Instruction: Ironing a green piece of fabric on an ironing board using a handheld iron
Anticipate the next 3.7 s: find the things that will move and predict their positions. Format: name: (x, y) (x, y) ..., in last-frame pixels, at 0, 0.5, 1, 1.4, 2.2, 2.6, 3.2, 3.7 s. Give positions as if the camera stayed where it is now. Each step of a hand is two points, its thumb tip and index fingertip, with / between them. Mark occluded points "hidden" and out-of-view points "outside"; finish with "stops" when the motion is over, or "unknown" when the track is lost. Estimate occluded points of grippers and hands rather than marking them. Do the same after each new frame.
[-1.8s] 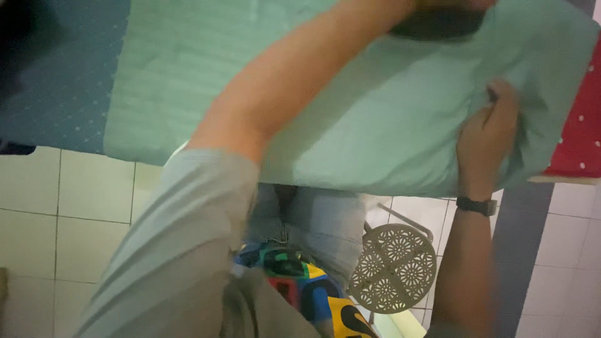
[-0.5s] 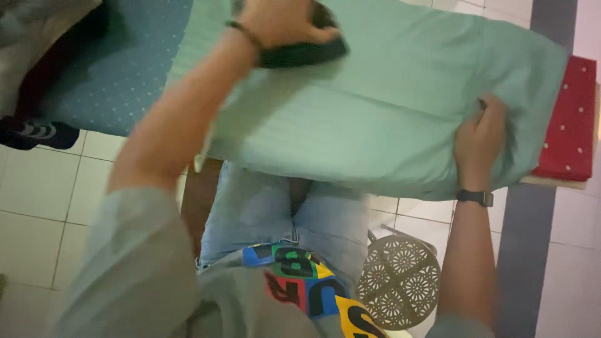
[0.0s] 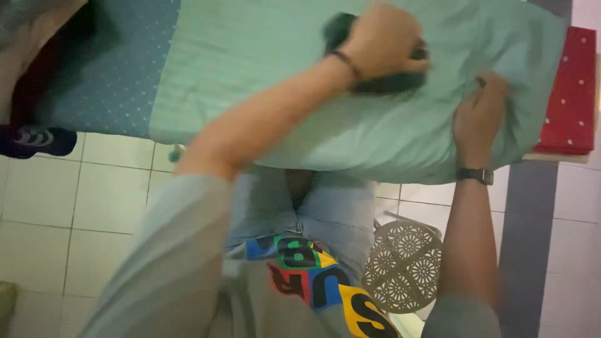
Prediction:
black clothes iron: (377, 58) (266, 62) (373, 82) (303, 86) (387, 115) (229, 115) (376, 139) (245, 115)
left hand: (430, 65)/(396, 50) (321, 57)/(275, 43) (426, 98)/(390, 81) (358, 89)/(312, 75) (438, 134)/(410, 120) (275, 121)/(222, 113) (431, 164)/(405, 150) (295, 124)/(244, 112)

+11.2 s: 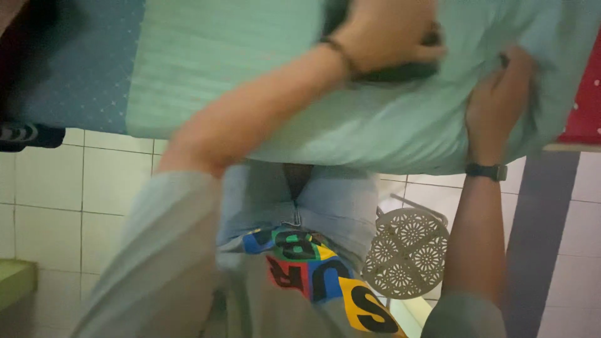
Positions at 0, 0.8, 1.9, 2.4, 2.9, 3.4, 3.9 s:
black clothes iron: (383, 43) (227, 54) (278, 102) (331, 107) (315, 130) (310, 119) (283, 103)
left hand: (442, 53)/(409, 38) (280, 49)/(236, 26) (340, 117)/(286, 102) (392, 127)/(354, 110) (373, 159)/(326, 142) (368, 137)/(327, 129) (344, 117)/(298, 101)

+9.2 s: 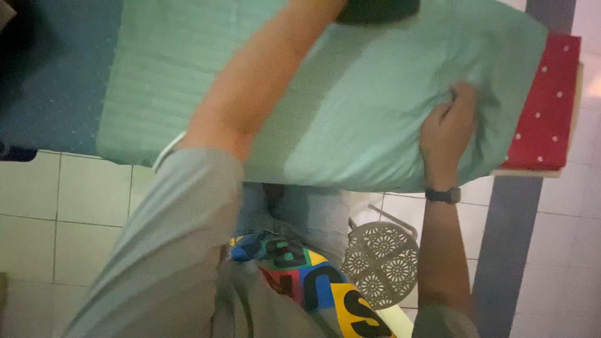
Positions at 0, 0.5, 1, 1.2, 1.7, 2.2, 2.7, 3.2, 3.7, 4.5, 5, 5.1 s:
black clothes iron: hidden hidden (320, 37) (362, 49) (191, 39) (353, 80) (238, 85) (267, 100) (306, 119) (365, 118) (223, 121) (236, 124)
right hand: (450, 105)/(453, 86) (448, 112)/(454, 90) (445, 110)/(449, 91) (439, 112)/(449, 92) (443, 109)/(450, 90) (451, 110)/(448, 88) (446, 109)/(449, 89) (418, 115)/(434, 92) (424, 115)/(441, 85) (451, 110)/(447, 104) (450, 107)/(449, 98) (449, 107)/(450, 97)

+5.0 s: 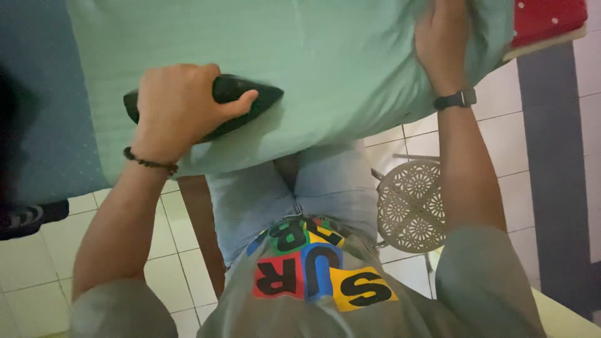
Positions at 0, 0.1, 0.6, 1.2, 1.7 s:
black clothes iron: (205, 103) (219, 102) (345, 65) (240, 109) (317, 102)
left hand: (257, 94)/(204, 105) (276, 90)/(223, 96) (410, 66)/(376, 58) (301, 105)/(255, 106) (377, 105)/(348, 107)
right hand: outside outside outside outside/(430, 6) outside

